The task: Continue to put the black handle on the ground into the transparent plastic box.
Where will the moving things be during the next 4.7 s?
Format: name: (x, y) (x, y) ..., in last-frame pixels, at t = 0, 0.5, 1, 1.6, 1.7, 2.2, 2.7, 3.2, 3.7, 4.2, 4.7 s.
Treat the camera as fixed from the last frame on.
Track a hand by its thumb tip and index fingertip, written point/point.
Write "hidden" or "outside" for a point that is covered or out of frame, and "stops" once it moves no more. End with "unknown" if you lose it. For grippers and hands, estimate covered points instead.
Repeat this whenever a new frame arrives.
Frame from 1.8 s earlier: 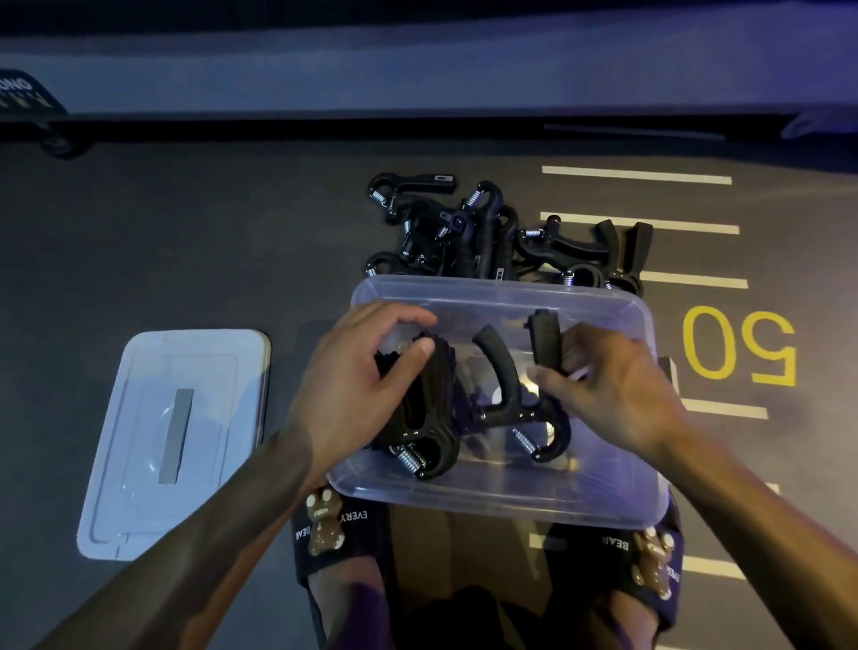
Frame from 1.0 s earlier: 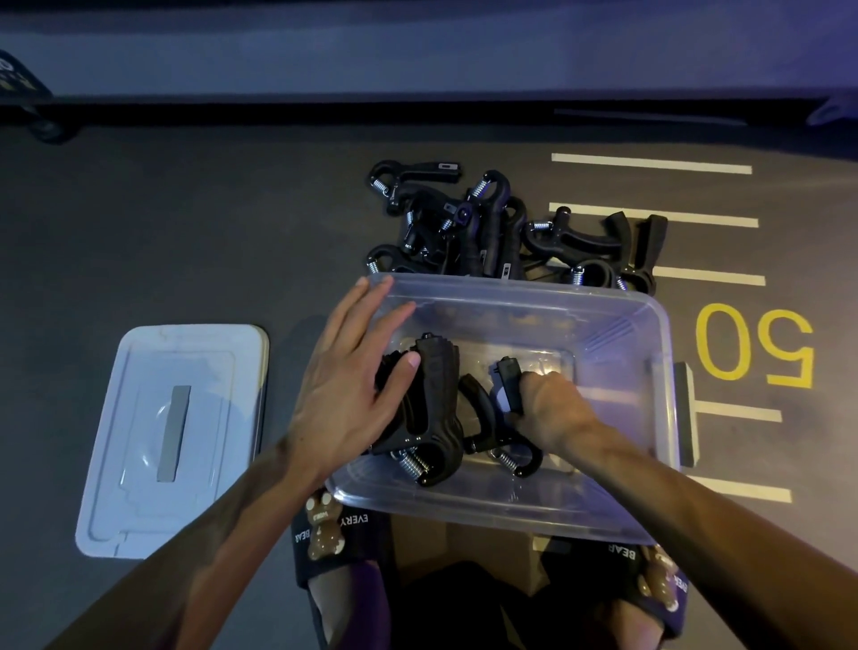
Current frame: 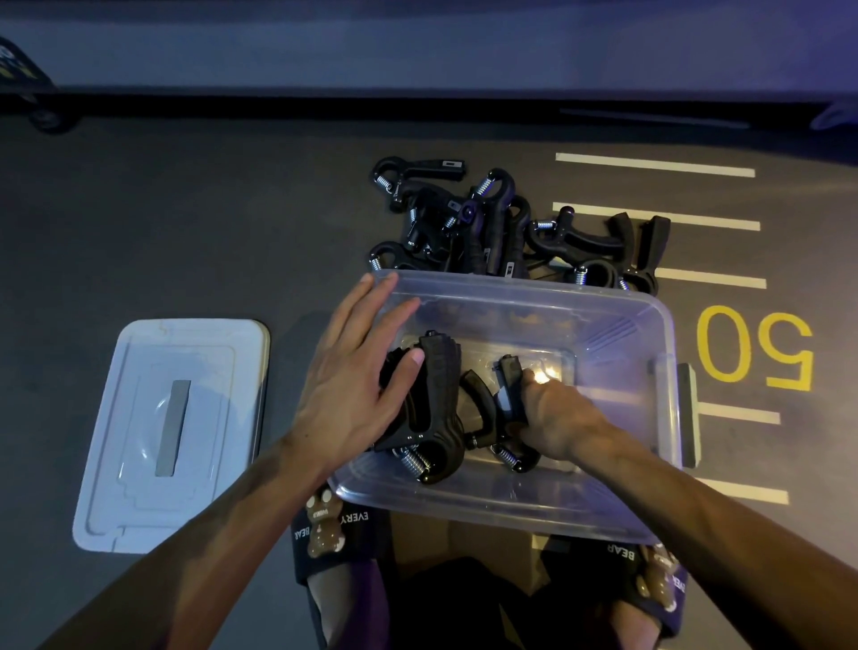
black hand grip strengthener: (471, 241) (471, 241) (475, 237) (531, 246) (514, 262) (529, 341) (510, 406) (505, 412) (504, 414) stops
left hand: (414, 347)/(411, 299) (414, 347)/(411, 297) (412, 347)/(411, 300) (473, 332)/(454, 271) (490, 320)/(472, 275) (463, 302)/(459, 273) (423, 349)/(416, 294) stops
right hand: (516, 424)/(527, 392) (492, 234)/(497, 240) (473, 253)/(491, 261) (572, 227)/(565, 212) (555, 240)/(544, 238) (570, 302)/(573, 303) (531, 367)/(547, 378) (519, 385)/(538, 381) (511, 417)/(543, 378) (508, 438)/(537, 401) (495, 362)/(521, 367)

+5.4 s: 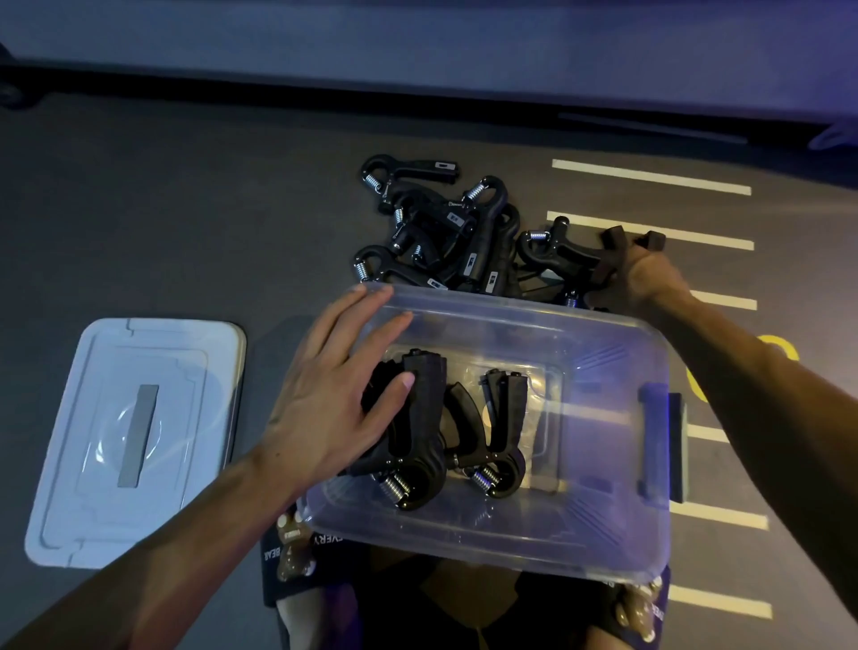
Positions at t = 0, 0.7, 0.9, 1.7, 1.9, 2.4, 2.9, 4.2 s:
black hand grip strengthener: (590, 293) (501, 300) (487, 343) (520, 400) (506, 424) (489, 433) (486, 434) (489, 447)
left hand: (408, 369)/(400, 313) (405, 310)/(429, 329) (408, 342)/(427, 346) (430, 383)/(437, 378) (393, 359)/(405, 359) (398, 370)/(406, 368) stops
right hand: (589, 298)/(603, 279) (543, 339)/(547, 309) (538, 393)/(535, 366) (544, 374)/(552, 381) (518, 391)/(538, 400) (502, 413)/(516, 418) (503, 420)/(529, 373) (456, 257)/(442, 229)

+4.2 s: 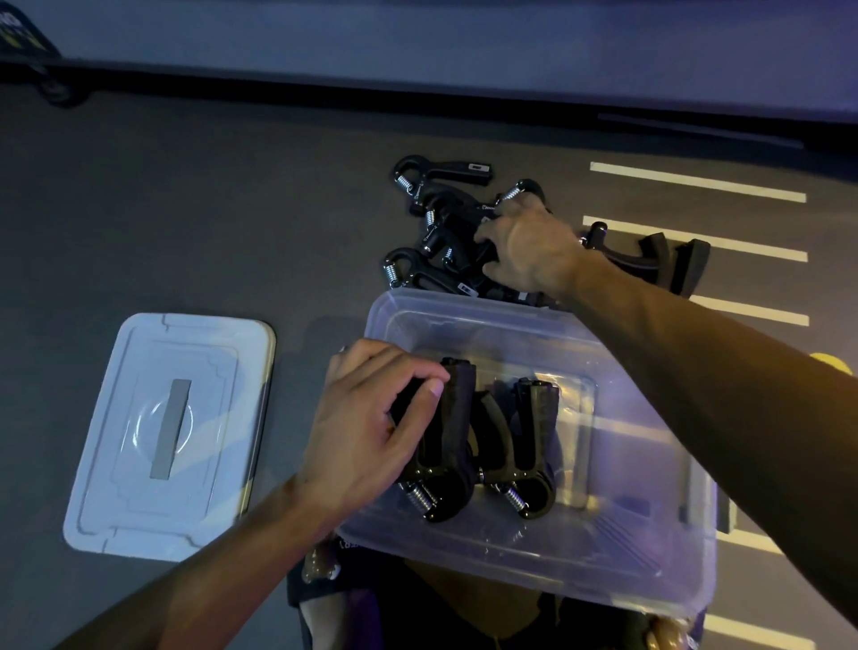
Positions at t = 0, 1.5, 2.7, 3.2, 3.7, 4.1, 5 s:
black hand grip strengthener: (464, 225) (569, 441) (517, 453) stops
black hand grip strengthener: (613, 257) (613, 257) (613, 257) (613, 257) (613, 257) (611, 267) (530, 388)
left hand: (435, 379)/(444, 378) (476, 419)/(472, 385) (443, 403)/(431, 343) (445, 402)/(431, 345) (443, 396)/(433, 345) (444, 398)/(433, 348) (481, 397)/(469, 371)
right hand: (490, 263)/(476, 233) (591, 361)/(591, 343) (520, 448)/(552, 453) (613, 279)/(602, 300) (595, 290)/(592, 280) (582, 302)/(577, 291) (567, 392)/(550, 392)

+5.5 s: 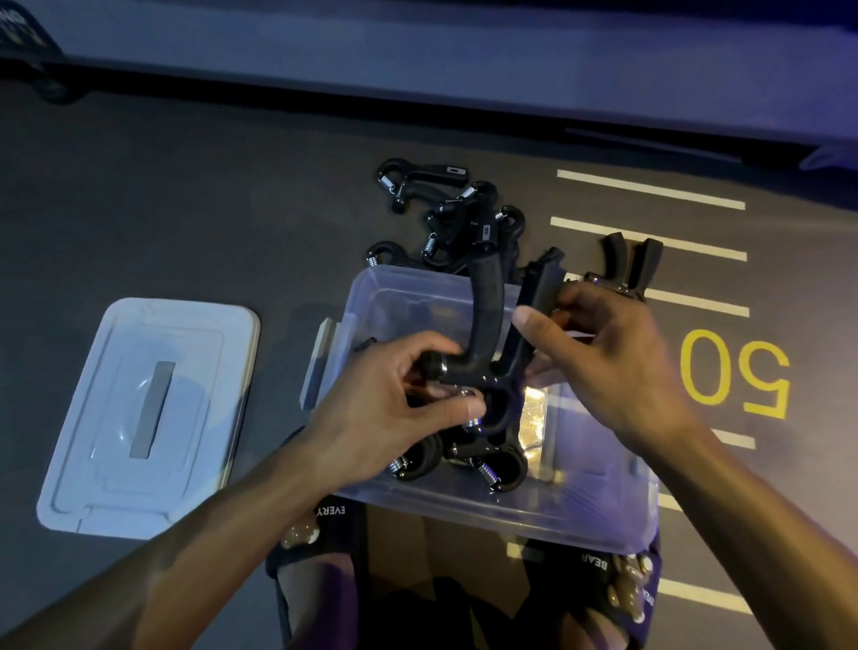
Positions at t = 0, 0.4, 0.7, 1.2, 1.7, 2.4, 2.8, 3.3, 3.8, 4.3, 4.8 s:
black hand grip strengthener: (496, 342) (510, 426) (498, 425) (491, 426) (490, 425) (494, 423) (494, 423) (494, 423) hidden hidden hidden
black hand grip strengthener: (627, 271) (627, 271) (627, 271) (627, 271) (627, 271) (625, 270) (623, 278) (668, 248) (509, 401) (489, 419) (489, 419)
left hand: (479, 410)/(476, 370) (402, 352)/(404, 324) (400, 360)/(403, 331) stops
right hand: (523, 312)/(529, 313) (518, 386)/(545, 395) (504, 385)/(529, 392) (493, 390)/(513, 381) (490, 413)/(517, 425) (601, 287)/(600, 279) (605, 316)/(604, 291) (627, 279)/(634, 249) (482, 456)/(474, 408) (467, 473)/(455, 435) (470, 464)/(451, 418)

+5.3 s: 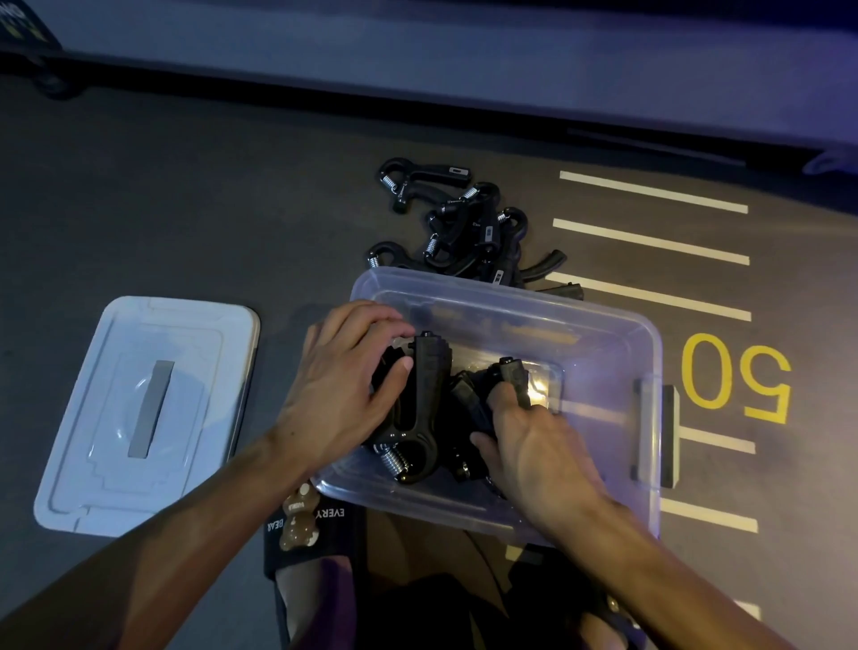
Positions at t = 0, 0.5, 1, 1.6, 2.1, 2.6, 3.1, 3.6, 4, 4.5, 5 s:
left hand: (405, 360)/(407, 335) (430, 354)/(437, 328) (466, 402)/(472, 404) (471, 409)/(469, 421) (466, 404)/(464, 417) (468, 403)/(476, 408) (457, 397)/(471, 408) (464, 405)/(488, 388) (472, 393)/(494, 357) (460, 386)/(473, 380) (454, 236)/(458, 240)
right hand: (472, 425)/(492, 400) (474, 410)/(494, 399) (505, 453)/(491, 420) (507, 472)/(487, 445) (502, 472)/(484, 436) (511, 467)/(509, 469) (532, 476)/(523, 467) (525, 471)/(521, 460) (507, 440)/(530, 448) (509, 440)/(532, 450) (552, 274)/(540, 281)

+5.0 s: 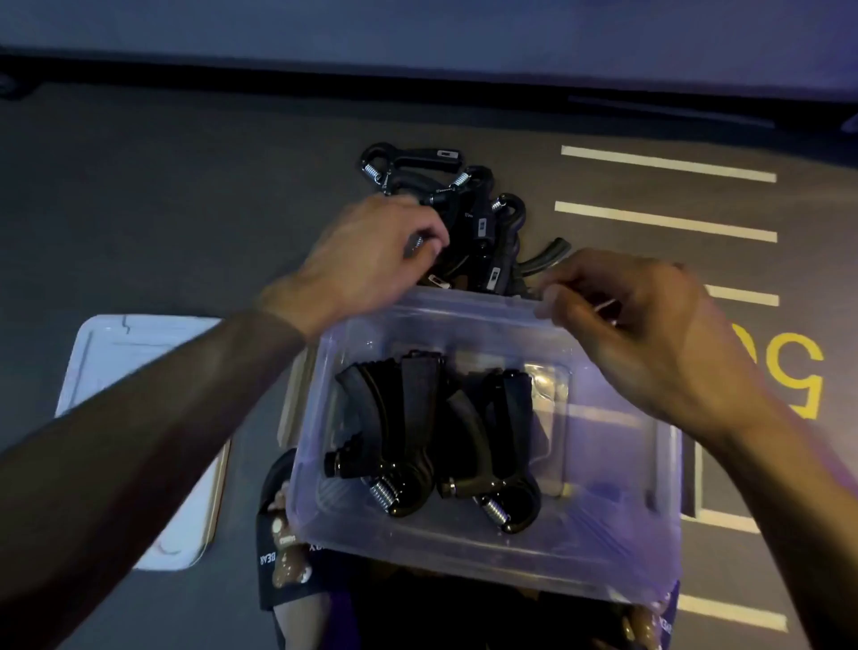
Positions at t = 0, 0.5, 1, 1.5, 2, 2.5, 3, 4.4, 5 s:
black hand grip strengthener: (466, 214) (468, 214) (477, 199) (501, 485) (488, 466) (491, 461) (493, 461) (494, 460) (492, 438)
left hand: (438, 241)/(445, 243) (460, 240)/(465, 231) (418, 199)/(436, 196) (460, 430)/(477, 433) (454, 462)/(471, 366) (456, 521)/(462, 375) (462, 514)/(471, 369) (466, 456)/(482, 437) (380, 224)/(392, 211)
right hand: (550, 290)/(536, 298) (550, 287)/(537, 286) (562, 291)/(579, 243) (536, 482)/(542, 470) (521, 457)/(532, 455) (502, 491)/(520, 438) (502, 489)/(522, 438) (496, 477)/(511, 453) (547, 292)/(533, 273)

